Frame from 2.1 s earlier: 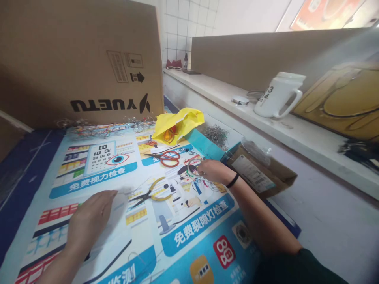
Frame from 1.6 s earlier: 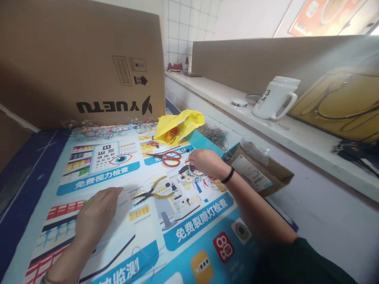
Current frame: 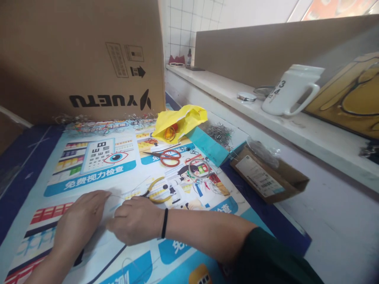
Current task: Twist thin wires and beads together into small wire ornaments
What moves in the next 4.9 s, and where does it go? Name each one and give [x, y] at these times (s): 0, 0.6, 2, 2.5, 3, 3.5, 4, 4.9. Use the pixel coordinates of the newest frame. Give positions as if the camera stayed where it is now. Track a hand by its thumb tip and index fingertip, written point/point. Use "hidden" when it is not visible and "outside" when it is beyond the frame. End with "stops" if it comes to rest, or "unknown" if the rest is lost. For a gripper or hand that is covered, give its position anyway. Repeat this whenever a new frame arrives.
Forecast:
left hand: [103, 201]/[108, 195] [103, 201]/[109, 195] [92, 199]/[101, 190] [97, 197]/[98, 190] [97, 199]/[101, 188] [94, 196]/[96, 189] [94, 196]/[95, 189] [93, 191]/[97, 186]
right hand: [113, 227]/[114, 227] [113, 228]/[114, 227] [121, 205]/[115, 195] [120, 206]/[115, 202] [118, 206]/[117, 207] [116, 205]/[116, 202] [114, 205]/[114, 198] [118, 203]/[113, 201]

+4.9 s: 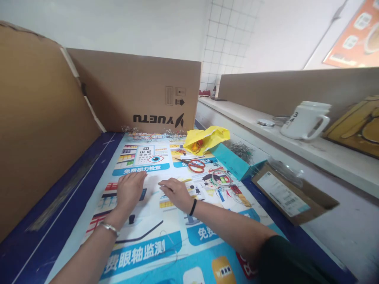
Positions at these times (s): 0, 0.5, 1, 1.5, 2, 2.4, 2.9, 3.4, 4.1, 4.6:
thin silver wire: hidden hidden [158, 183] [159, 178] [155, 171] [153, 178] [182, 146] [224, 127] [264, 118] [247, 117]
left hand: [145, 176]/[146, 174] [144, 177]/[148, 176] [149, 180]/[151, 177] [148, 179]/[152, 175] [144, 175]/[145, 175] [147, 175]/[147, 179] [95, 159]/[100, 160] [126, 185]/[129, 180] [175, 180]/[178, 171] [199, 152]/[194, 148]
right hand: [161, 187]/[158, 185] [162, 186]/[159, 185] [165, 186]/[161, 187] [169, 180]/[166, 180] [161, 173]/[163, 170] [158, 171]/[161, 170] [182, 147]/[185, 146] [226, 122]/[228, 120] [264, 110]/[268, 108] [243, 111]/[245, 109]

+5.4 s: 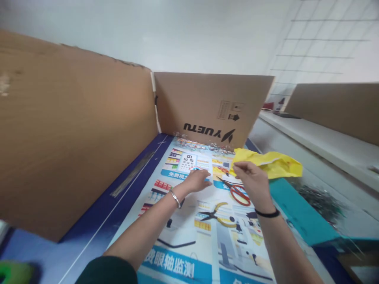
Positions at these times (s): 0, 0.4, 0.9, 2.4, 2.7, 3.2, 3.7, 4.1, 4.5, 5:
thin silver wire: [235, 164] [194, 196] [193, 197] [193, 198] [193, 198] [195, 195] [200, 185] [198, 185] [203, 192] [196, 189]
thin straight metal wire: hidden hidden hidden hidden hidden [138, 161] [192, 184] [190, 185] [198, 199] [200, 201]
left hand: [212, 183]/[211, 176] [140, 171]/[141, 170] [133, 175]/[131, 173] [130, 175]/[128, 173] [127, 173]/[126, 171] [139, 161]/[140, 161] [189, 180]/[185, 184] [191, 181]/[186, 186] [198, 194]/[196, 202] [199, 190]/[197, 198]
right hand: [234, 167]/[234, 166] [195, 198]/[193, 199] [194, 198]/[193, 200] [195, 199]/[193, 201] [195, 200]/[193, 201] [194, 196]/[194, 197] [200, 186]/[201, 189] [199, 187]/[199, 187] [205, 192]/[206, 194] [198, 189]/[192, 188]

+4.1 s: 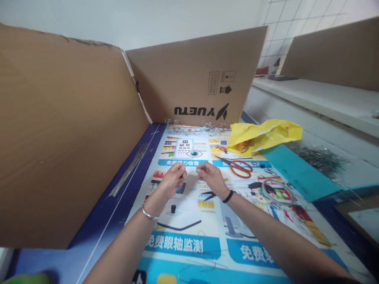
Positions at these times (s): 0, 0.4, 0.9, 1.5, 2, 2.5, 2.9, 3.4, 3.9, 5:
thin silver wire: [196, 168] [202, 174] [194, 173] [201, 174] [203, 172] [198, 176] [197, 179] [196, 181] [194, 186] [204, 171]
thin straight metal wire: [188, 170] [197, 182] [200, 183] [203, 185] [205, 184] [203, 186] [200, 150] [195, 151] [189, 157] hidden
left hand: [187, 166]/[184, 171] [196, 177]/[196, 185] [196, 173]/[196, 181] [201, 179]/[202, 187] [198, 183]/[205, 183] [199, 191]/[201, 189] [197, 193]/[199, 189] [198, 191]/[199, 189] [197, 196]/[199, 194] [200, 182]/[198, 189]
right hand: [198, 170]/[197, 170] [204, 174]/[205, 175] [195, 173]/[190, 172] [202, 162]/[203, 168] [205, 159]/[205, 165] [198, 170]/[199, 172] [196, 176]/[195, 179] [195, 178]/[194, 182] [192, 185]/[193, 189] [210, 160]/[211, 163]

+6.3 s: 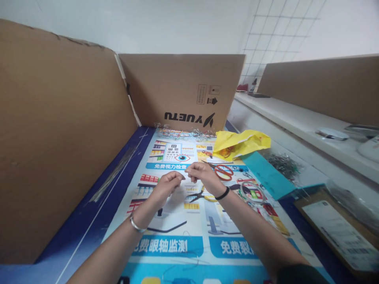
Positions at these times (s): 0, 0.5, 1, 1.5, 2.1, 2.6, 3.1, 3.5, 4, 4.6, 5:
red-handled scissors: [220, 170] [220, 170] [220, 170] [215, 168] [196, 168] [192, 175] [192, 174] [192, 174] [192, 177] [187, 175] [186, 176]
thin silver wire: [185, 173] [180, 174] [178, 173] [172, 171] [171, 167] [174, 170] [177, 171] [178, 172] [178, 174] [174, 175] [174, 174]
left hand: [183, 176]/[183, 180] [179, 176]/[179, 178] [177, 176]/[177, 179] [171, 171]/[171, 176] [171, 168]/[171, 171] [174, 171]/[175, 172] [177, 173]/[178, 174] [177, 174]/[178, 175] [176, 175]/[178, 176] [173, 176]/[173, 179] [171, 176]/[172, 179]
right hand: [188, 170]/[188, 173] [180, 177]/[175, 173] [183, 176]/[178, 173] [219, 170]/[218, 167] [196, 176]/[192, 166] [186, 176]/[187, 174] [185, 175]/[186, 175] [185, 174]/[187, 177] [184, 177]/[188, 179] [182, 180]/[186, 180] [184, 181]/[186, 181]

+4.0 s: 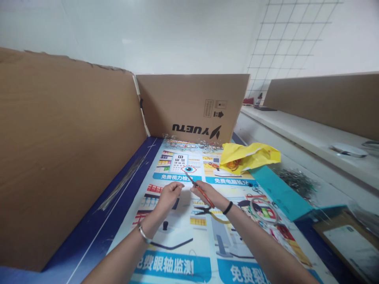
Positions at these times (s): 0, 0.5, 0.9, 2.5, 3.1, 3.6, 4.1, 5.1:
red-handled scissors: [199, 189] [194, 187] [192, 188] [189, 188] [189, 187] [190, 188] [189, 185] [222, 185]
right hand: [191, 189]/[195, 192] [188, 192]/[193, 192] [191, 194]/[193, 194] [185, 192]/[189, 192] [182, 187]/[192, 190] [184, 191]/[192, 190] [184, 187]/[194, 189] [192, 183]/[187, 181]

